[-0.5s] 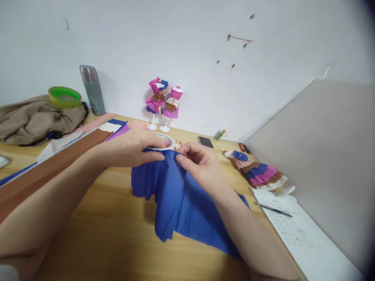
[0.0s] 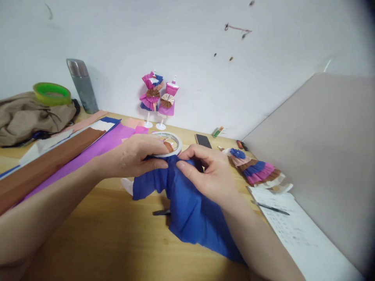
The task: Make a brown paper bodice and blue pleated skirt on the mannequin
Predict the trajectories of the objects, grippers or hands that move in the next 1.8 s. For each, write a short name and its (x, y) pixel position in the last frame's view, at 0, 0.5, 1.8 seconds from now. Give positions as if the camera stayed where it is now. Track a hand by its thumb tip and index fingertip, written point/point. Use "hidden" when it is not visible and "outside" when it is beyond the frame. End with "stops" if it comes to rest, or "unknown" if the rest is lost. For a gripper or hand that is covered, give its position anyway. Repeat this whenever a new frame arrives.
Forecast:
white tape roll: (166, 144) (164, 141) (159, 137)
left hand: (167, 163)/(164, 163) (168, 166)/(158, 165) (165, 159)/(153, 160)
right hand: (179, 160)/(182, 166) (184, 155)/(178, 152) (196, 152)/(197, 161)

